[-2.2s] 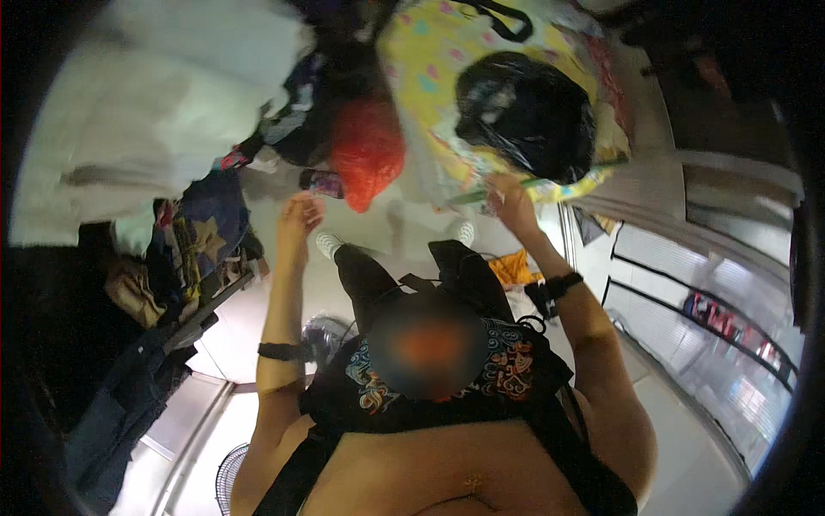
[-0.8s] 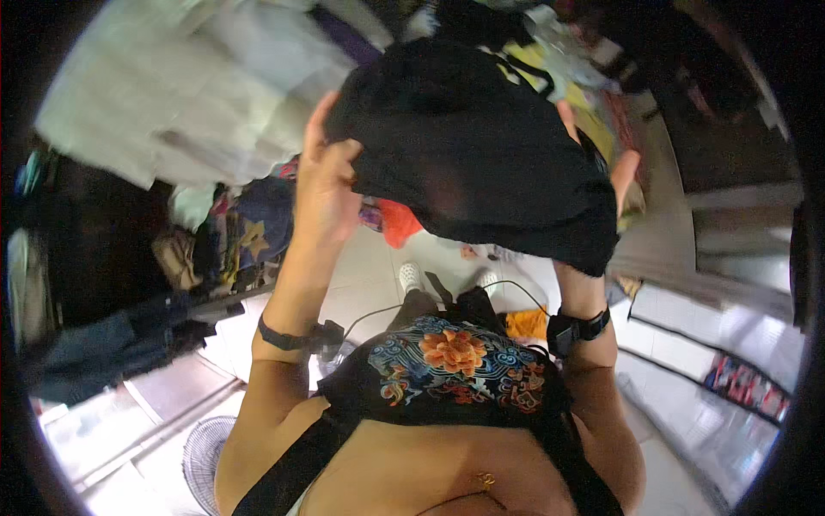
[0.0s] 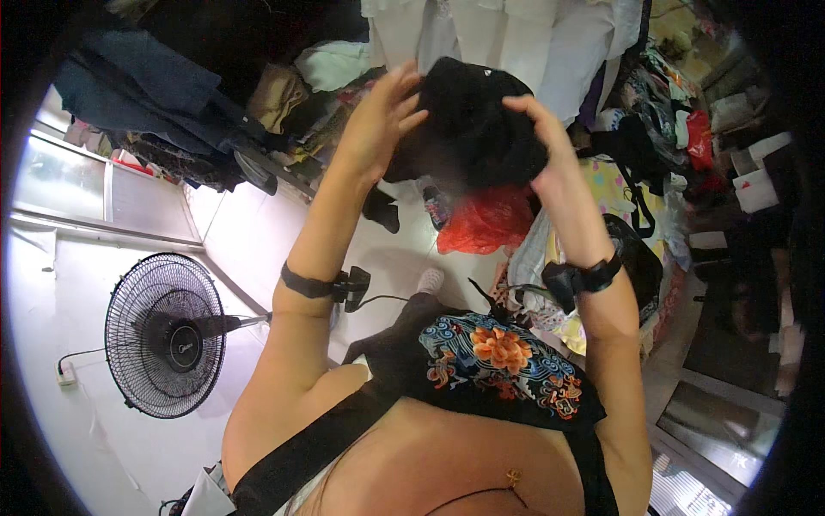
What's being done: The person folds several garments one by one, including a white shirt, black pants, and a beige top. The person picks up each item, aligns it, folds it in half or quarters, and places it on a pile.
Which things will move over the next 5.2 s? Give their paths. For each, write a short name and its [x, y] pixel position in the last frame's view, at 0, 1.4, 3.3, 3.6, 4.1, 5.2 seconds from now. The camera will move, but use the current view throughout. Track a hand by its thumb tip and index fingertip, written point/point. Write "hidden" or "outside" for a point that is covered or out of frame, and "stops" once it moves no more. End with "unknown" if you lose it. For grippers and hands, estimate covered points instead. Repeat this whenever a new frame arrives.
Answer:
black pants: [470, 126] [525, 130] [557, 224] [574, 247] [598, 251] [563, 192]
left hand: [404, 76]/[413, 67] outside [598, 276]/[583, 270] [591, 256]/[577, 238] [566, 329]/[565, 311] [551, 136]/[566, 151]
right hand: [503, 104]/[489, 106] [618, 156]/[602, 114] [538, 242]/[537, 232] [559, 299]/[565, 273] [563, 312]/[568, 291] [590, 234]/[585, 225]

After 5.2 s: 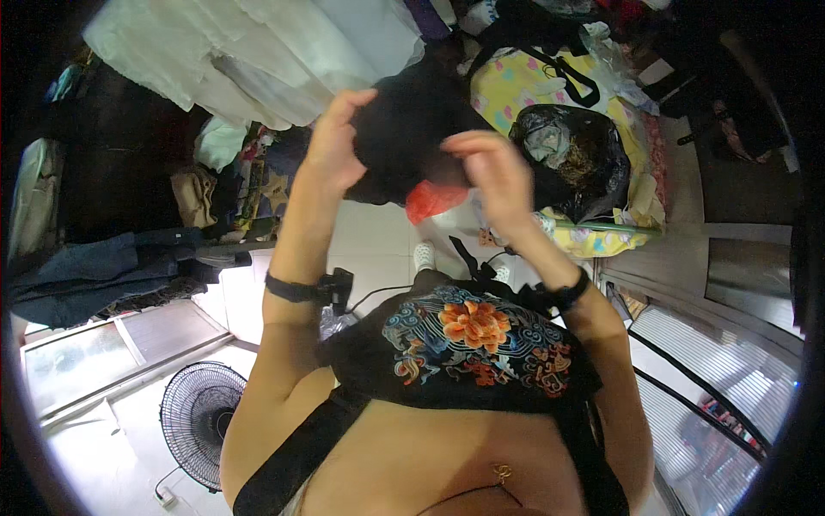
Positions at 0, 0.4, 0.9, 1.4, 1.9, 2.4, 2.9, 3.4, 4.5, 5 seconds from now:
black pants: [412, 135] [514, 190] [460, 130] [471, 140] [413, 140] [328, 110] [350, 137] [398, 164] [318, 207] [360, 165]
left hand: [361, 93]/[392, 92] [491, 208]/[491, 226] [438, 125]/[428, 145] [469, 138]/[454, 124] [274, 80]/[303, 75] [179, 74]/[217, 42] [265, 82]/[266, 84] [323, 164]/[314, 164] [311, 139]/[298, 142] [261, 172]/[256, 165]
right hand: [478, 155]/[468, 149] [470, 216]/[459, 198] [471, 163]/[469, 143] [447, 140]/[446, 120] [519, 162]/[509, 149] [542, 137]/[578, 110] [435, 108]/[424, 89] [471, 81]/[458, 76] [360, 121]/[348, 112] [463, 70]/[503, 51]

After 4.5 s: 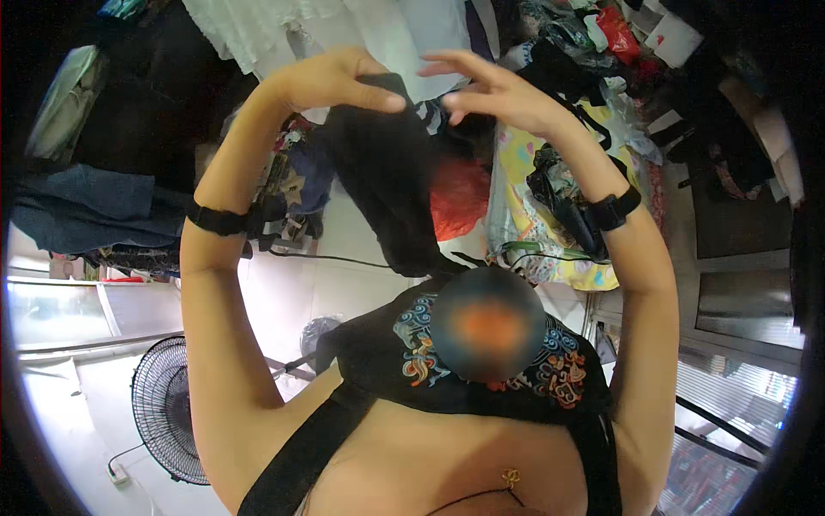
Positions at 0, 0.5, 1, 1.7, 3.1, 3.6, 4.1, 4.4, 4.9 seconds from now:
black pants: [384, 174] [423, 151] [410, 210] [434, 213] [462, 95] [456, 89] [467, 77] [448, 80] [457, 111]
left hand: [399, 109]/[379, 112] [322, 138]/[313, 133] [429, 184]/[410, 180] [430, 210]/[435, 192] unknown
right hand: [444, 107]/[428, 100] [526, 90]/[558, 82] [419, 200]/[417, 131] [466, 214]/[466, 207] [644, 32]/[656, 20] [615, 4]/outside outside [641, 68]/[592, 15] [626, 107]/[631, 87]

